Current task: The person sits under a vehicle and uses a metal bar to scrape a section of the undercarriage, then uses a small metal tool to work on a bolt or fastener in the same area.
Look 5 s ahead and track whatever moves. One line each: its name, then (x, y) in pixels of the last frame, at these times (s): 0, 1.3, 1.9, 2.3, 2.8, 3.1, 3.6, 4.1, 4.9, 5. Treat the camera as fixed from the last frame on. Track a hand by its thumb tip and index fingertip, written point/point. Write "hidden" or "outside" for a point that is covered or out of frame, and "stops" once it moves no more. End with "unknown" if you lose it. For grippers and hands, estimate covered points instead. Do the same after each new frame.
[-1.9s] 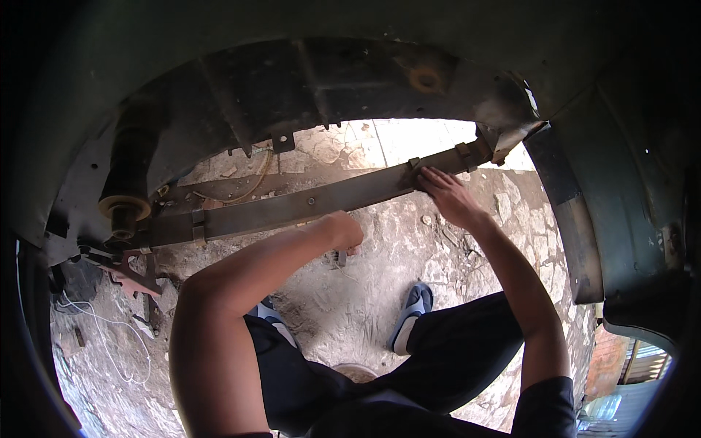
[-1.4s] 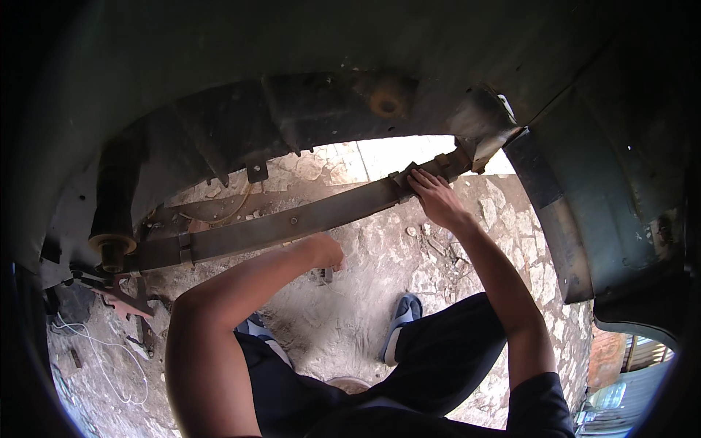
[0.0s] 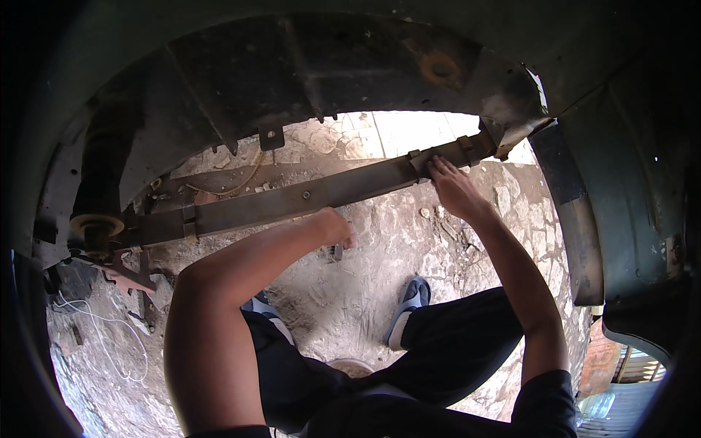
small dark piece of sandpaper: (425, 163) (423, 168) (414, 165) (411, 164) (436, 156) (417, 161) (434, 156) (424, 161) (420, 154) (425, 154)
thin small metal rod: hidden hidden hidden hidden hidden hidden hidden (505, 235) (514, 249) (516, 253)
left hand: (328, 240)/(339, 246) (325, 238)/(324, 238) (328, 241)/(341, 241) (323, 240)/(322, 239) (325, 244)/(333, 243) (329, 248)/(338, 247) (431, 238)/(448, 233) (494, 243)/(525, 209) (499, 268)/(528, 233) (500, 272)/(529, 236)
right hand: (437, 182)/(431, 161) (427, 192)/(424, 165) (427, 185)/(421, 163) (431, 182)/(420, 158) (447, 177)/(437, 154) (433, 180)/(424, 159) (439, 179)/(435, 158) (438, 193)/(427, 170) (423, 180)/(420, 155) (425, 181)/(424, 155)

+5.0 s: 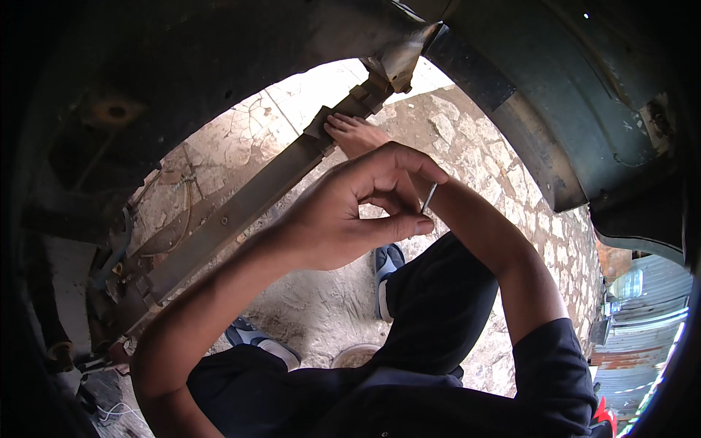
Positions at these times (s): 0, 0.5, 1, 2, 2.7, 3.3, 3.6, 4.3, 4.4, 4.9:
small dark piece of sandpaper: (323, 124) (315, 130) (328, 120) (327, 119) (329, 122) (313, 135) (314, 135) (326, 126) (312, 134) (334, 117)
thin small metal rod: (427, 201) (437, 205) (431, 209) (433, 211) (430, 214) (422, 218) (419, 220) (417, 219) (414, 215) (422, 202)
left hand: (416, 232)/(437, 174) (425, 240)/(444, 179) (428, 244)/(445, 188) (427, 238)/(440, 189) (420, 233)/(438, 195) (419, 226)/(435, 193) (421, 229)/(428, 197) (427, 233)/(420, 199) (426, 230)/(418, 197) (421, 217)/(420, 200)
right hand: (335, 150)/(323, 126) (330, 151)/(319, 128) (334, 149)/(326, 123) (341, 139)/(329, 123) (344, 136)/(330, 119) (326, 146)/(318, 130) (328, 144)/(321, 127) (338, 139)/(326, 121) (331, 148)/(319, 125) (349, 136)/(334, 117)

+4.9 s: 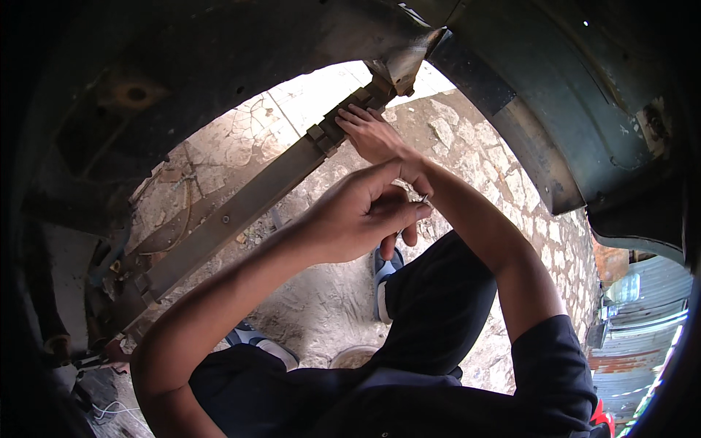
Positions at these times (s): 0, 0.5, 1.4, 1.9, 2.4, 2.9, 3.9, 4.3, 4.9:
small dark piece of sandpaper: (336, 119) (322, 132) (331, 122) hidden hidden hidden hidden hidden hidden
thin small metal rod: (424, 201) hidden hidden (369, 59) (354, 37) (339, 14) (333, 18) (330, 18) (336, 17)
left hand: (423, 216)/(422, 200) (371, 247)/(378, 237) (366, 202)/(378, 175) (373, 61)/(371, 51) (342, 24)/(352, 19) (337, 30)/(347, 17) (335, 31)/(351, 30) (329, 31)/(353, 33) (336, 33)/(353, 36)
right hand: (350, 138)/(335, 119) (338, 142)/(326, 127) (337, 149)/(326, 128) (335, 155)/(322, 139) (340, 153)/(329, 140) (337, 151)/(333, 134) (336, 134)/(326, 127) (335, 149)/(329, 131) (337, 155)/(332, 136)

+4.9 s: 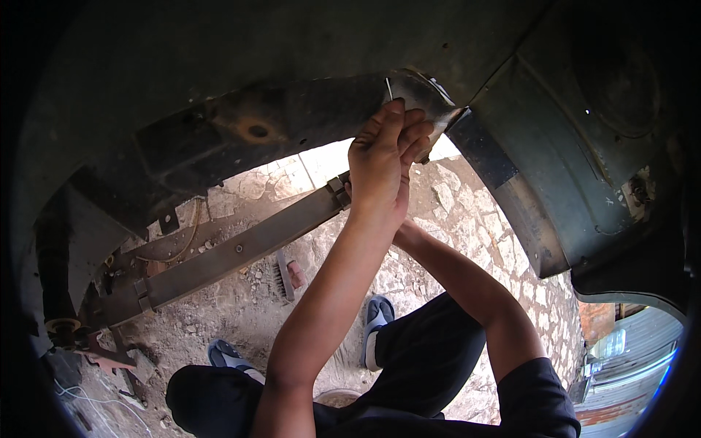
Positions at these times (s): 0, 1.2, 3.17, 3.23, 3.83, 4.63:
thin small metal rod: (390, 91) (388, 84) (398, 96) (395, 96) (323, 159) (297, 171)
left hand: (388, 106)/(400, 110) (391, 101)/(393, 154) (401, 106)/(420, 107) (403, 111)/(422, 111) (328, 196)/(362, 212) (289, 202)/(309, 247)
right hand: (350, 207)/(348, 189) (363, 209)/(352, 194) (357, 210)/(352, 191) (356, 211)/(351, 191) (365, 206)/(353, 189) (365, 200)/(351, 185)

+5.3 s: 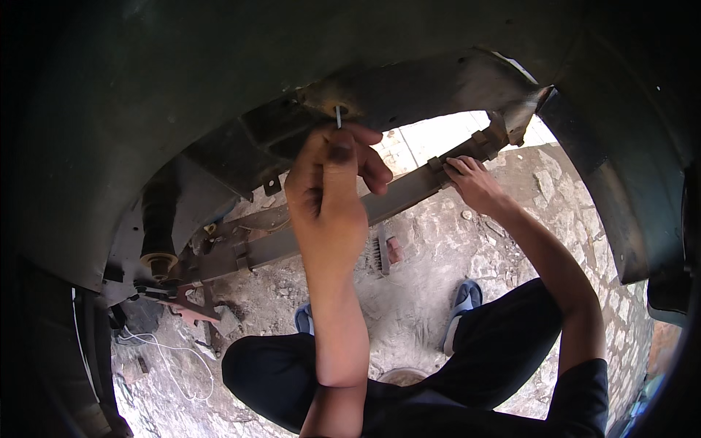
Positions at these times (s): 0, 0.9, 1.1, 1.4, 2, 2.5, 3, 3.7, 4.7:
thin small metal rod: (338, 118) (336, 115) (332, 116) (329, 121) (324, 129) (317, 128) (359, 126) (355, 118) hidden
left hand: (340, 133)/(375, 145) (315, 153)/(343, 124) (311, 140)/(340, 125) (308, 126)/(336, 123) (296, 150)/(325, 121) (279, 172)/(307, 102) (356, 167)/(345, 95) (339, 154)/(358, 95) (351, 126)/(368, 97)

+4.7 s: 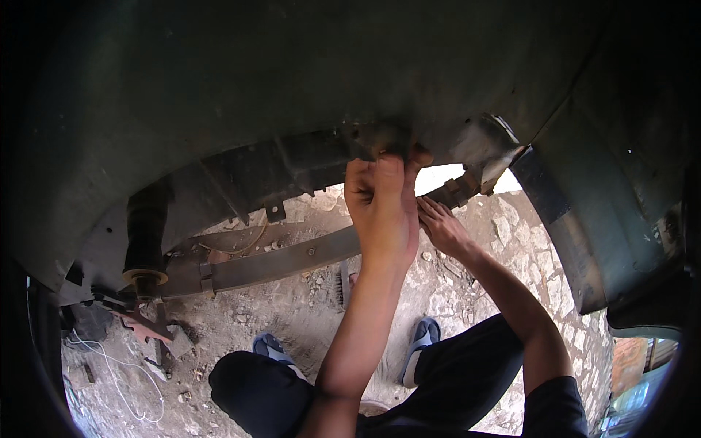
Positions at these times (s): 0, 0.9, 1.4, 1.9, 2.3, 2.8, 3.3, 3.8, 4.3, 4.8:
left hand: (376, 168)/(389, 142) (427, 176)/(392, 143) (393, 177)/(403, 149) (385, 188)/(406, 149) (371, 181)/(406, 154) (390, 166)/(393, 154) (403, 169)/(407, 160) (402, 173)/(393, 151) (394, 167)/(388, 159) (377, 170)/(376, 159)

